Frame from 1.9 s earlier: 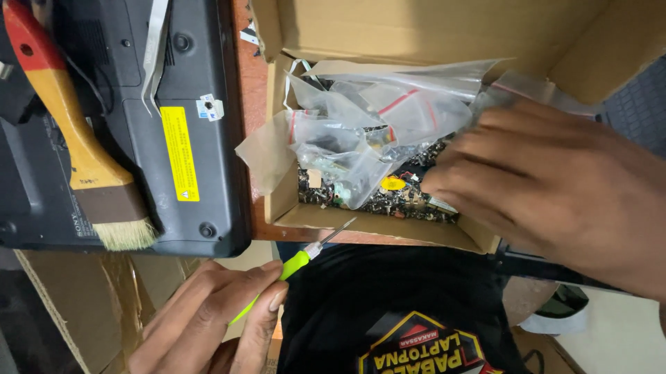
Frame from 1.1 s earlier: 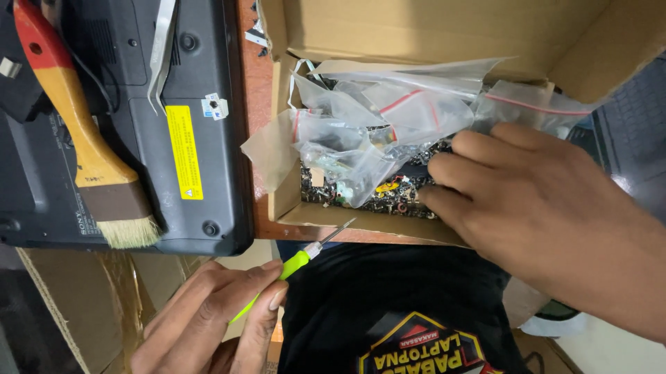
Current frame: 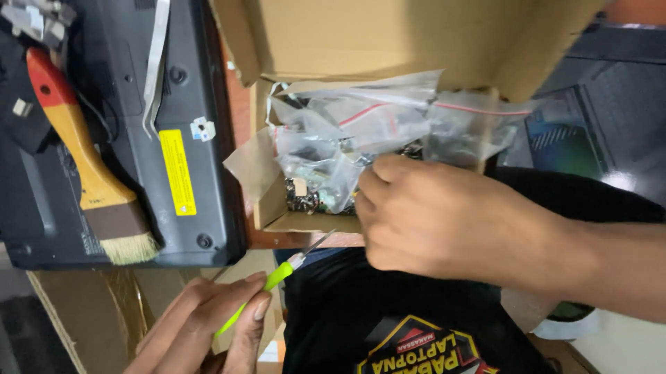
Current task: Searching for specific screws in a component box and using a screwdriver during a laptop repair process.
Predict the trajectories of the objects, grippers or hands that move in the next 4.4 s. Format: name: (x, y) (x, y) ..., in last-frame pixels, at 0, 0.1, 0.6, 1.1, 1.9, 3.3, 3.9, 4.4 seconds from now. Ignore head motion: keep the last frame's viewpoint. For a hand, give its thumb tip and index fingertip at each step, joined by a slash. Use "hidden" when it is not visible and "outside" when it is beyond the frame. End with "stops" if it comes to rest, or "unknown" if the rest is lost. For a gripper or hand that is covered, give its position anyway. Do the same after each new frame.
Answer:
green-handled screwdriver: (281, 273) (273, 279) (267, 286) (443, 353) outside hidden hidden hidden
left hand: (263, 298)/(270, 275) (255, 301)/(261, 278) (241, 313)/(242, 279) outside/(411, 351) outside (548, 39)/(634, 7) (608, 15)/(623, 52) (616, 26)/(598, 72)
right hand: (382, 209)/(412, 232) (382, 203)/(405, 218) (429, 209)/(428, 217) (571, 254)/(521, 253) outside/(639, 86) (566, 114)/(563, 57) (579, 110)/(554, 95) (566, 118)/(556, 144)

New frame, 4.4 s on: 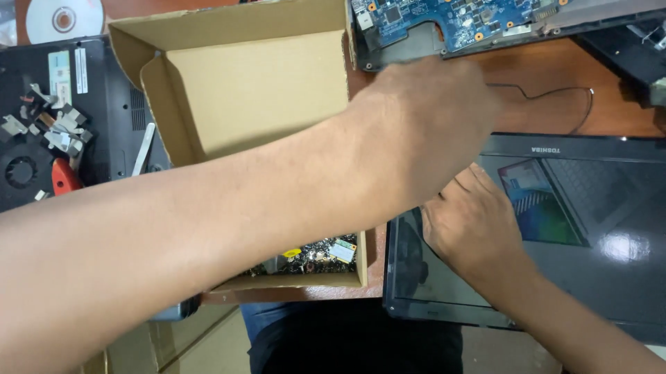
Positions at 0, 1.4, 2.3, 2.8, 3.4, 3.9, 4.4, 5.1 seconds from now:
green-handled screwdriver: hidden (363, 120) (189, 275) (251, 352) (305, 324) (308, 324) stops
small wireless card with white label: (342, 250) (342, 250) (309, 264) (255, 260) hidden hidden hidden hidden
left hand: (433, 137)/(428, 166) (291, 191)/(327, 90) (161, 296)/(176, 276) (231, 349)/(242, 333) (299, 324)/(302, 320) (298, 326)/(304, 318) stops
right hand: (440, 193)/(436, 212) (421, 207)/(412, 188) (321, 275)/(328, 262) (345, 245)/(340, 235) (297, 218)/(326, 244) (369, 251)/(374, 268) (369, 235)/(370, 254) (375, 227)/(376, 243)

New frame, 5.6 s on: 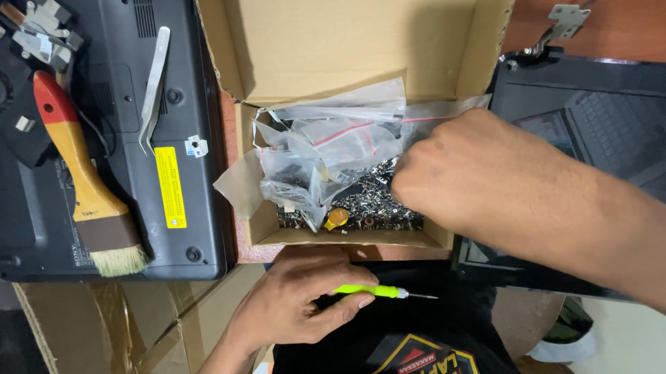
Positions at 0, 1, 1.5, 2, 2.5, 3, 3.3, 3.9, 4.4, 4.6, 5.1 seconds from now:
right hand: (444, 190)/(454, 204) (423, 190)/(445, 187) (439, 202)/(423, 208) (432, 191)/(435, 216) (451, 189)/(425, 204) (449, 190)/(448, 209) (443, 188)/(446, 209) (448, 187)/(451, 209) (441, 191)/(440, 198) (459, 193)/(426, 198) (463, 196)/(458, 207)

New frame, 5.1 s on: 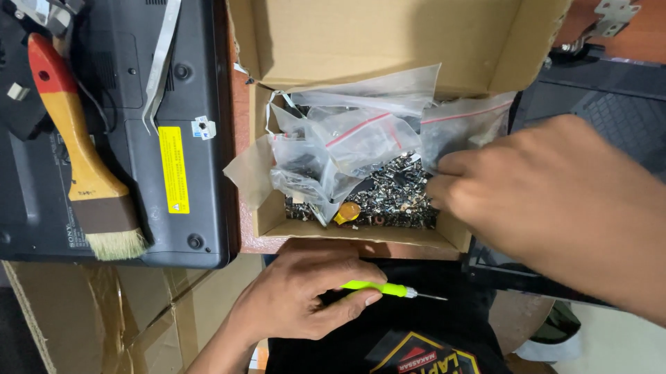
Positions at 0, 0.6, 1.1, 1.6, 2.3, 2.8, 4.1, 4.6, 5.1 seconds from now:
right hand: (482, 198)/(475, 209) (437, 199)/(466, 201) (469, 186)/(470, 205) (429, 196)/(438, 210) (456, 195)/(461, 222) (448, 194)/(455, 215) (433, 211)/(444, 222) (449, 203)/(457, 217) (441, 217)/(455, 227)

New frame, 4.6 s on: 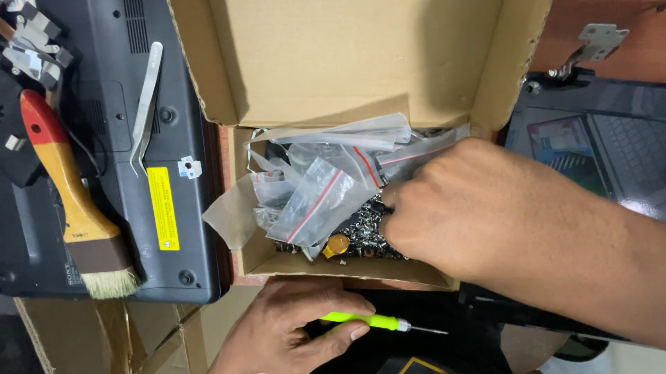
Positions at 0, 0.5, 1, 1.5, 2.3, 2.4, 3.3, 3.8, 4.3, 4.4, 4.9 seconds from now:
green-handled screwdriver: (381, 322) (381, 322) (380, 322) (380, 322) (379, 321) (379, 321) (377, 321) (377, 324) (373, 329) (375, 327) (329, 323)
clear zip bag of small parts with red seal: (416, 156) (416, 156) (416, 156) (416, 156) (416, 156) (416, 156) (416, 156) (434, 170) (405, 190) (404, 191) (338, 252)
left hand: (367, 325)/(373, 314) (367, 325)/(372, 315) (365, 326)/(373, 315) (364, 325)/(372, 314) (363, 327)/(370, 314) (363, 327)/(369, 315) (362, 327)/(368, 313) (361, 329)/(367, 316) (358, 334)/(363, 319) (359, 333)/(365, 318) (352, 329)/(361, 320)
right hand: (438, 231)/(446, 246) (430, 246)/(444, 257) (442, 234)/(455, 248) (417, 250)/(438, 251) (434, 231)/(437, 237) (435, 231)/(437, 236) (448, 242)/(451, 252) (488, 208)/(434, 181) (446, 178)/(431, 170) (412, 192)/(420, 175) (323, 352)/(321, 258)

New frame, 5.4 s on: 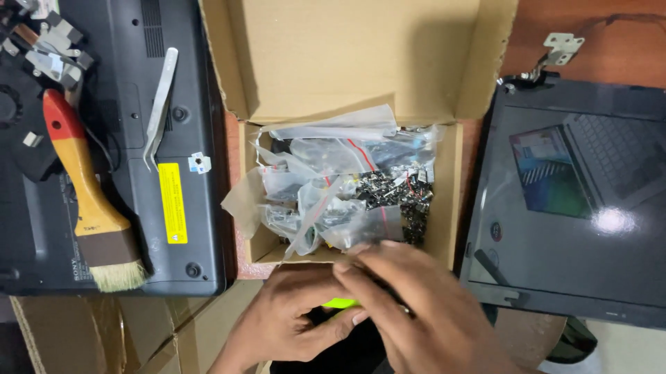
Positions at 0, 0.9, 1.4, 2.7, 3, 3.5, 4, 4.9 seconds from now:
green-handled screwdriver: (343, 303) (376, 310) stops
right hand: (366, 295)/(341, 257) (381, 207)/(385, 183) (428, 241)/(412, 219) (406, 235)/(404, 217) (406, 249)/(397, 237) (407, 268)/(414, 226) (427, 232)/(398, 193) (435, 285)/(403, 249)

